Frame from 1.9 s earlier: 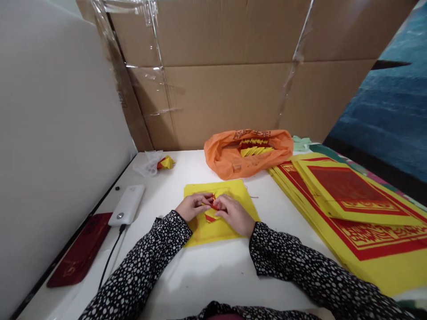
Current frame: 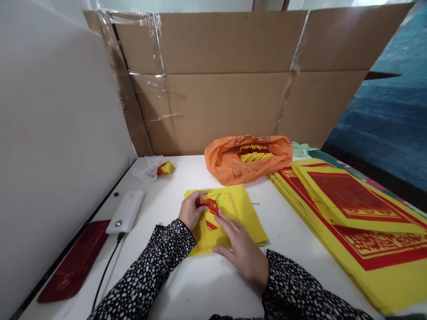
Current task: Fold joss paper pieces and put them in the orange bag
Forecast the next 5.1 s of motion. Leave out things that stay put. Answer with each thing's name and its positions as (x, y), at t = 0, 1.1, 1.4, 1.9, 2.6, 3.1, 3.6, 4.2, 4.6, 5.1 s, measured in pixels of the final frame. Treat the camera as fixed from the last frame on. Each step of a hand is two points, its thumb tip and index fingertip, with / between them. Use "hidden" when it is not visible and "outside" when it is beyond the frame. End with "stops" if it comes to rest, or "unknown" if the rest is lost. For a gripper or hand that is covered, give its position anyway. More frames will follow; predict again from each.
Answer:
yellow and orange foil joss paper: (210, 209) (206, 202) (203, 195) (223, 175) (243, 154) hidden hidden hidden hidden hidden
yellow and orange foil joss paper: (227, 212) (227, 212) (227, 212) (227, 212) (227, 212) (218, 211) (219, 215) (221, 210) stops
left hand: (209, 207)/(208, 194) (206, 199)/(206, 194) (207, 201)/(199, 186) (207, 210)/(209, 201) (221, 259)/(227, 222) (216, 252)/(223, 232) (216, 252)/(222, 234) (226, 233)/(228, 209) (225, 223)/(227, 206) (225, 220)/(226, 205)
right hand: (215, 248)/(212, 217) (211, 210)/(217, 215) (210, 205)/(216, 193) unknown

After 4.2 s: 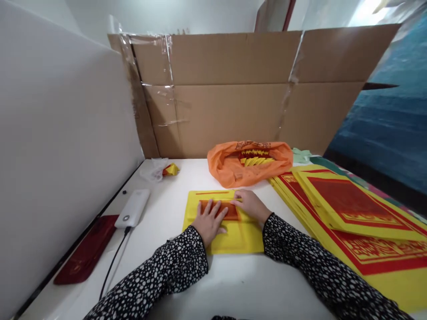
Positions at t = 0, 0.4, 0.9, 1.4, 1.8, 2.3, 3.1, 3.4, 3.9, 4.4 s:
yellow and orange foil joss paper: (220, 210) (211, 202) (210, 198) (213, 198) (217, 196) (222, 194) (220, 203) (221, 210) (220, 206) (220, 201)
left hand: (225, 231)/(227, 209) (224, 222)/(226, 206) (224, 220)/(226, 205) unknown
right hand: (231, 199)/(234, 202) (231, 197)/(234, 201) (231, 197)/(235, 201) (230, 196)/(235, 200) (230, 196)/(229, 192) (221, 244)/(222, 214) (219, 225)/(215, 209) (211, 233)/(206, 224) (215, 217)/(211, 209) (215, 216)/(213, 217)

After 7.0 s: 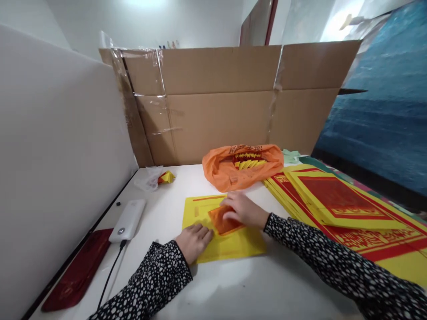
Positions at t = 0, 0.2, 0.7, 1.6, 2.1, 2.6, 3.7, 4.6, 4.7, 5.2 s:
yellow and orange foil joss paper: (225, 220) (228, 216) (227, 215) (230, 216) (231, 219) (230, 216) (216, 217) stops
left hand: (209, 236)/(212, 234) (209, 233)/(212, 229) (201, 221)/(207, 220) (215, 240)/(218, 225) (228, 273)/(227, 232) (216, 221)/(222, 198) (208, 216)/(212, 213) (209, 217)/(212, 215) (209, 219)/(212, 212) (213, 215)/(213, 209)
right hand: (224, 219)/(221, 209) (212, 239)/(216, 230) (220, 220)/(215, 217) (220, 221)/(216, 223) (237, 237)/(234, 239) (240, 214)/(239, 209) (224, 223)/(217, 213) (224, 223)/(217, 212) (224, 227)/(217, 212) (224, 244)/(214, 224)

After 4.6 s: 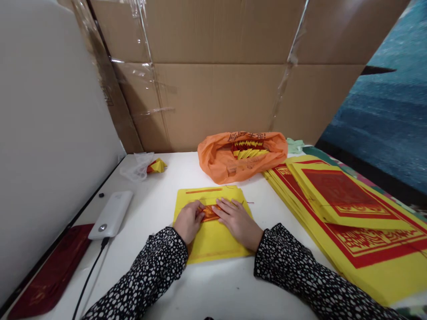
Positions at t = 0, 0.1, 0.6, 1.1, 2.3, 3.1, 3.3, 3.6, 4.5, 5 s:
yellow and orange foil joss paper: (210, 212) (210, 213) (211, 214) (217, 197) (211, 214) (213, 212) (213, 211) (213, 211) (201, 207) (201, 204)
left hand: (202, 213)/(206, 211) (202, 215)/(206, 207) (207, 210)/(206, 204) (211, 197)/(208, 195) (212, 219)/(208, 218) (211, 215)/(207, 217) (210, 215)/(206, 217) (208, 215)/(206, 213) (195, 199)/(186, 192) (197, 198)/(203, 201)
right hand: (219, 220)/(211, 208) (218, 225)/(211, 208) (218, 244)/(207, 221) (234, 199)/(250, 173) (217, 219)/(215, 217) unknown

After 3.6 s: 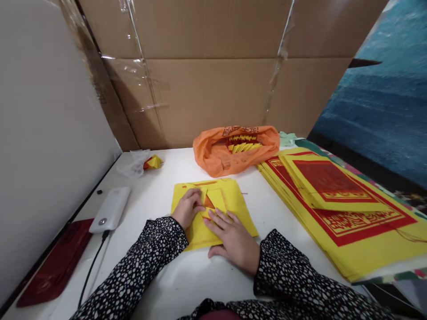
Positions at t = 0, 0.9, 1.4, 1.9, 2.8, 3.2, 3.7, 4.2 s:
yellow and orange foil joss paper: (208, 204) (196, 200) (195, 197) (196, 197) (197, 192) (196, 193) (203, 207) (201, 209)
left hand: (204, 207)/(202, 205) (190, 192)/(182, 187) (192, 191)/(198, 195) (189, 194)/(202, 188) (198, 200)/(193, 187) (201, 202)/(198, 186) (194, 200)/(206, 197) (199, 222)/(207, 198)
right hand: (206, 256)/(203, 221) (208, 210)/(207, 216) (206, 209)/(207, 214) (210, 204)/(212, 210) (202, 213)/(210, 211) (202, 211)/(211, 206) (208, 207)/(202, 191) (207, 224)/(202, 226)

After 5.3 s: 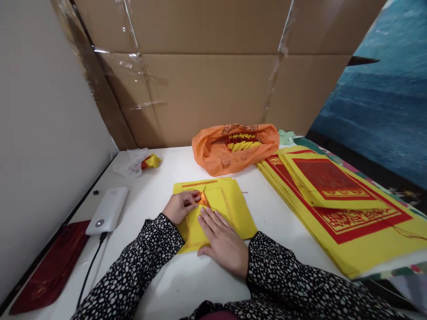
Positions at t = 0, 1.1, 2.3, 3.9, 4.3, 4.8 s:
yellow and orange foil joss paper: (202, 201) (198, 199) (193, 191) (227, 145) (230, 148) hidden
left hand: (201, 206)/(195, 209) (193, 195)/(192, 189) (198, 199)/(198, 193) (215, 251)/(219, 214) (207, 255)/(218, 224) (204, 250)/(214, 228)
right hand: (196, 252)/(196, 217) (197, 220)/(198, 199) (202, 199)/(208, 195) (221, 148)/(224, 142) (232, 158)/(232, 153) (235, 244)/(231, 230)

